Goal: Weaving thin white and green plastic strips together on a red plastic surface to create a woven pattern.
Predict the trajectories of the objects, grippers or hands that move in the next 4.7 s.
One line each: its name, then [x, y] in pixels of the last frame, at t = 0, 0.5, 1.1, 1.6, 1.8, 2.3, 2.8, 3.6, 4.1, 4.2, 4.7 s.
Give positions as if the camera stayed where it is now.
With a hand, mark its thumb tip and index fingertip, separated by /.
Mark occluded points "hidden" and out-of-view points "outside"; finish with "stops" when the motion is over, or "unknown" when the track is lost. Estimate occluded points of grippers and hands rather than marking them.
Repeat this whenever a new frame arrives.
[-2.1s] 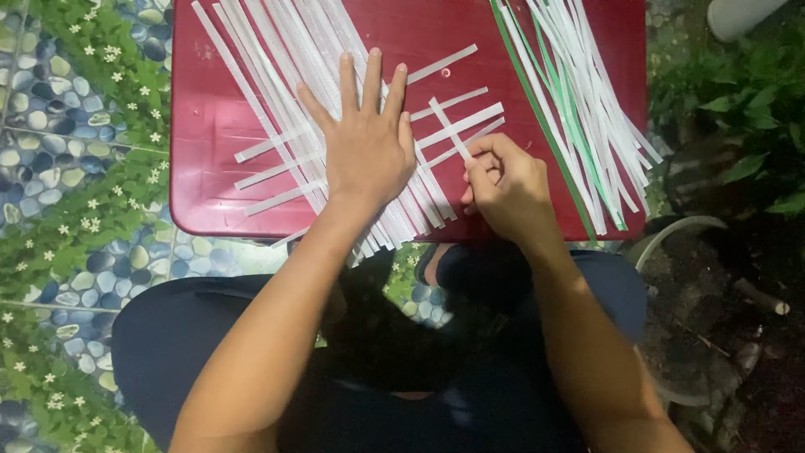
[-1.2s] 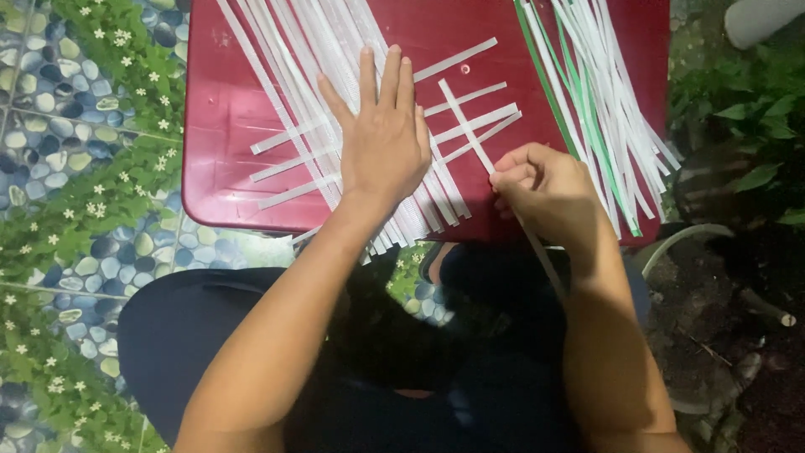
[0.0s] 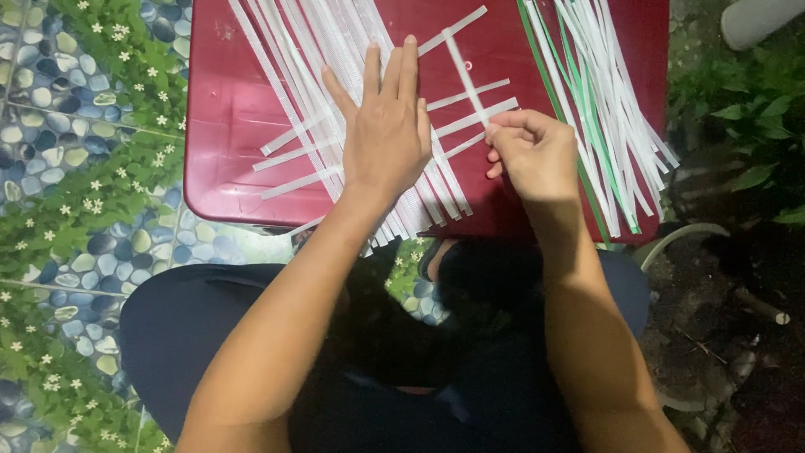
white plastic strip: [496, 143] [494, 153] [453, 129] [439, 124] [438, 123] [439, 125] [436, 124] [429, 112] stops
left hand: [421, 101]/[409, 39] [420, 102]/[409, 41] [407, 101]/[404, 38] [392, 112]/[408, 44] [397, 116]/[421, 66] [392, 118]/[418, 66] [394, 115]/[415, 67] [394, 88]/[403, 49] [373, 71]/[361, 25] [375, 79]/[370, 27] [375, 81]/[380, 26]
right hand: [489, 128]/[487, 125] [506, 175]/[505, 171] [473, 169]/[471, 151] [451, 155]/[447, 136] [451, 152]/[446, 135] [456, 155]/[453, 134] [454, 150]/[449, 134] [432, 76]/[415, 53] stops

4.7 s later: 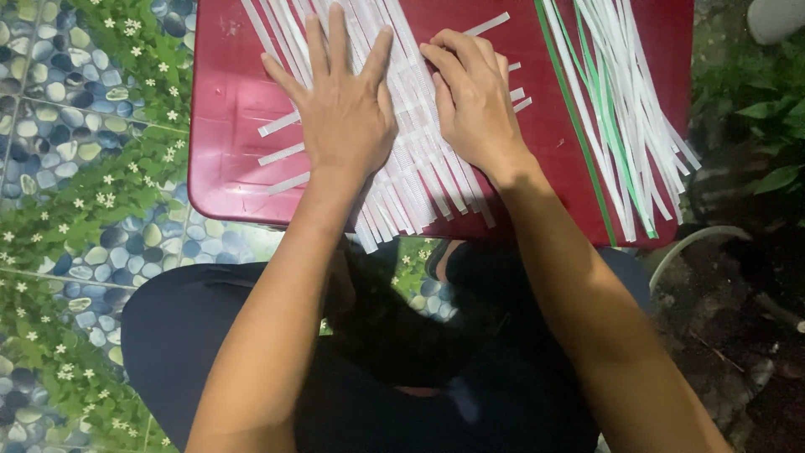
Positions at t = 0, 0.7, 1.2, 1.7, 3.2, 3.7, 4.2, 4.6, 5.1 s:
left hand: [381, 79]/[387, 22] [382, 84]/[403, 32] stops
right hand: [441, 73]/[424, 49] [445, 76]/[426, 54] [461, 86]/[458, 79] [469, 112]/[462, 87] [476, 147]/[472, 133] [494, 129]/[491, 118] [575, 89]/[573, 71] [518, 130]/[517, 120] [517, 126]/[517, 119]

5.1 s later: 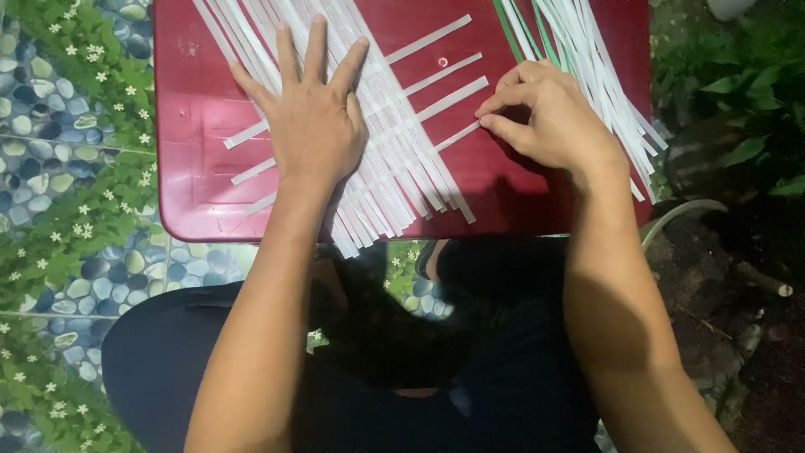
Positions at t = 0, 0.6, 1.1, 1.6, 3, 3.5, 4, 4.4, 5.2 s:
white plastic strip: hidden hidden hidden [596, 61] [642, 153] [616, 163] [631, 172] [639, 175] [527, 174]
left hand: [351, 90]/[365, 37] [349, 91]/[365, 36] [349, 91]/[365, 37] [348, 90]/[362, 38] [383, 102]/[378, 51] stops
right hand: [484, 122]/[484, 116] [550, 86]/[554, 66] [541, 79]/[548, 88] [584, 31]/[578, 32] [606, 115]/[593, 119] [580, 127]/[567, 133] [596, 138]/[583, 144] [602, 140]/[588, 151] [510, 155]/[497, 155]

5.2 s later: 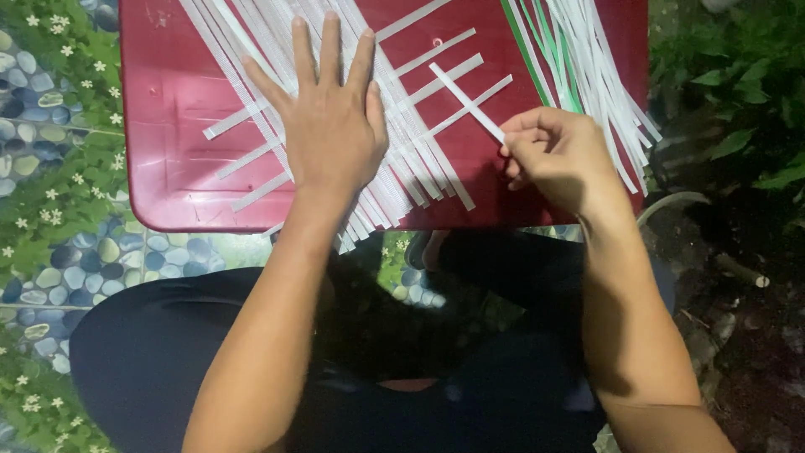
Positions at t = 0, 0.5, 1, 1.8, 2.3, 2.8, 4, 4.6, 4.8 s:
white plastic strip: [528, 165] [509, 146] [479, 124] [446, 113] [438, 107] [425, 102] [418, 100] stops
right hand: [511, 145]/[498, 145] [493, 126]/[487, 122] [477, 115]/[470, 114] [469, 134]/[462, 126] [465, 142]/[468, 143] [450, 141]/[447, 132] [449, 141]/[438, 132] stops

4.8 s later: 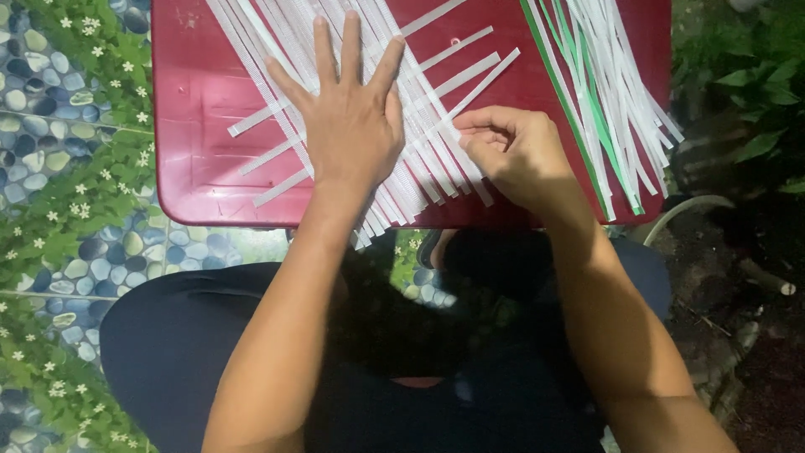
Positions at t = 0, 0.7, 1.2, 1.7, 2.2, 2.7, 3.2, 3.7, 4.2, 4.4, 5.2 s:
left hand: [394, 89]/[402, 32] [395, 87]/[404, 33] [396, 88]/[404, 34] [396, 88]/[404, 37] [395, 89]/[405, 38] [400, 87]/[408, 38] [401, 90]/[413, 37] [402, 76]/[418, 26] stops
right hand: [466, 140]/[452, 133] [451, 126]/[447, 123] [457, 127]/[444, 118] [452, 137]/[443, 112] [447, 138]/[438, 113] [447, 132]/[442, 115] [475, 138]/[458, 126] [475, 200]/[456, 155] [471, 206]/[461, 157] [463, 194]/[462, 155] [471, 191]/[462, 148]

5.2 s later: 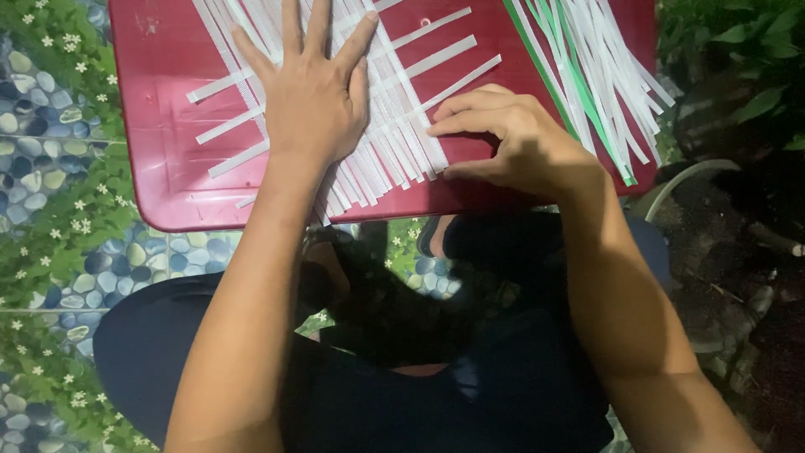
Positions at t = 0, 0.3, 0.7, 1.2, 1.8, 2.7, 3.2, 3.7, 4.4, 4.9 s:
white plastic strip: hidden hidden hidden hidden [618, 42] [430, 98] [449, 85] [505, 61] [590, 118] [589, 121]
right hand: [446, 177]/[432, 134] [446, 168]/[437, 129] [559, 61]/[565, 32] [587, 40]/[595, 33] [619, 33]/[614, 33] [421, 114]/[412, 97] [425, 107]/[427, 74] [506, 56]/[479, 64] [586, 114]/[545, 94] [585, 117]/[553, 100]

